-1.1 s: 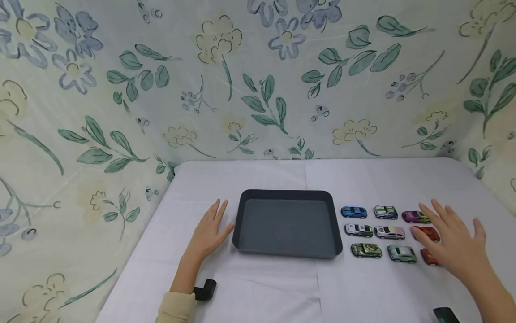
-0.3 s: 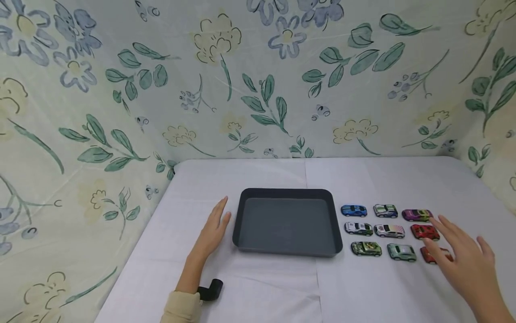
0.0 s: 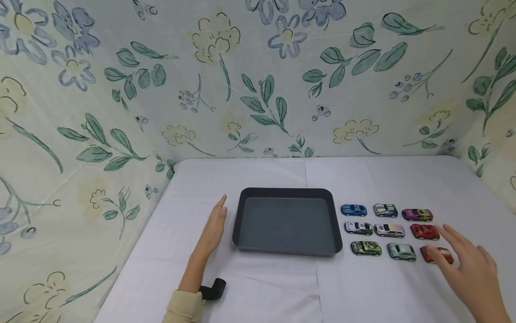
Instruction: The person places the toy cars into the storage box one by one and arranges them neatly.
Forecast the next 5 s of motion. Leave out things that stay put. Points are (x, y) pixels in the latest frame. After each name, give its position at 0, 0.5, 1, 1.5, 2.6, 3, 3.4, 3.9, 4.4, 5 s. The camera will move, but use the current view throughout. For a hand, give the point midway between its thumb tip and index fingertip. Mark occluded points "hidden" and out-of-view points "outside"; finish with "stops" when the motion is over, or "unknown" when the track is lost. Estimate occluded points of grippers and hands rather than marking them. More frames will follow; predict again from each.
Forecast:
red toy car with white and yellow markings: (435, 254) (435, 254) (435, 254) (435, 254) (439, 254) (432, 250) (423, 248) (399, 241) (370, 225) (328, 220)
left hand: (229, 201) (232, 201) (242, 209) (243, 210) (246, 214) (245, 215) unknown
right hand: (439, 234) (442, 243) (436, 250) (439, 253) (446, 251) (439, 249) (431, 248) (404, 241) (374, 227) (333, 224)

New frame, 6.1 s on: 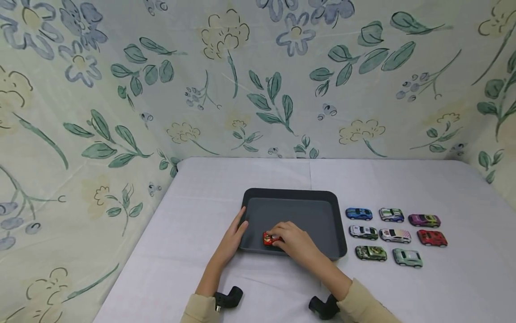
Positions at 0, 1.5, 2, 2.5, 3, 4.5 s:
right hand: (274, 240) (275, 239) (288, 234) (308, 240) (328, 243) (410, 236)

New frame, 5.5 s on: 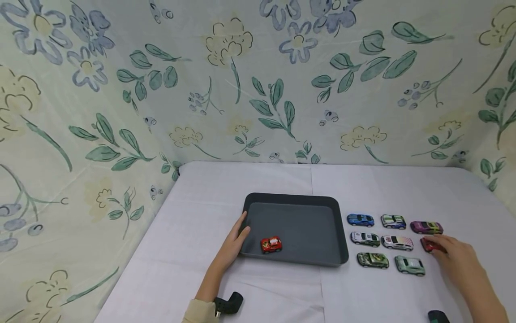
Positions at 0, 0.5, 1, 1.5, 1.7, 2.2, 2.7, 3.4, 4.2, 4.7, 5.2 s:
red toy car with black markings: (432, 244) (431, 245) (419, 239) (393, 241) (376, 238) (335, 238) (303, 234) (271, 226) stops
right hand: (438, 245) (438, 245) (425, 240) (398, 240) (381, 239) (338, 239) (305, 235) (272, 227) (268, 230) (273, 226) (285, 225)

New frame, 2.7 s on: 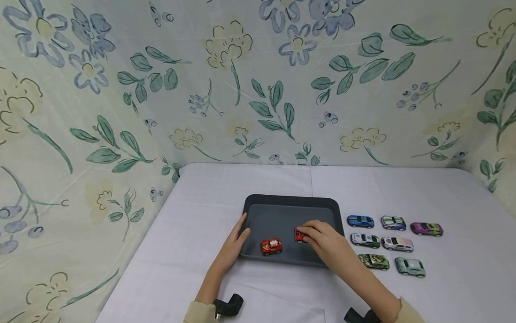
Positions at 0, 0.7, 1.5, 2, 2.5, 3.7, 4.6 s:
red toy car with black markings: (303, 235) (271, 228) stops
right hand: (305, 236) (272, 229) (268, 231) (273, 227) (285, 227) (327, 249) (396, 237)

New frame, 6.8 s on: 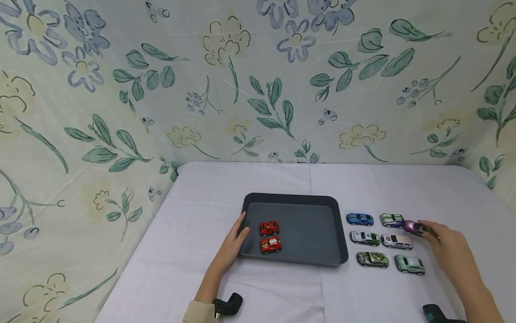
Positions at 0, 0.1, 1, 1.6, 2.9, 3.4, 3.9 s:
purple and yellow toy car: (417, 229) (414, 229) (369, 233) (328, 229) (269, 214) stops
right hand: (427, 229) (424, 230) (377, 234) (335, 230) (273, 214) (272, 215) (280, 213)

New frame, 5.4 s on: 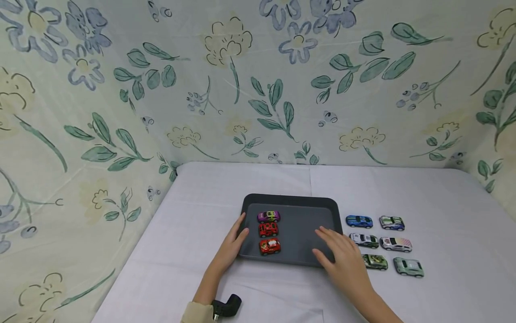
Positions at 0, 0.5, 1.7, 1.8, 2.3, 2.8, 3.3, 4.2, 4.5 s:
mint green toy car: (408, 266) (408, 266) (408, 266) (408, 266) (409, 267) (410, 265) (392, 255) (326, 244) (305, 244)
right hand: (319, 242) (339, 253) (404, 257) (404, 258) (413, 265) (412, 262) (394, 256) (327, 243) (307, 244)

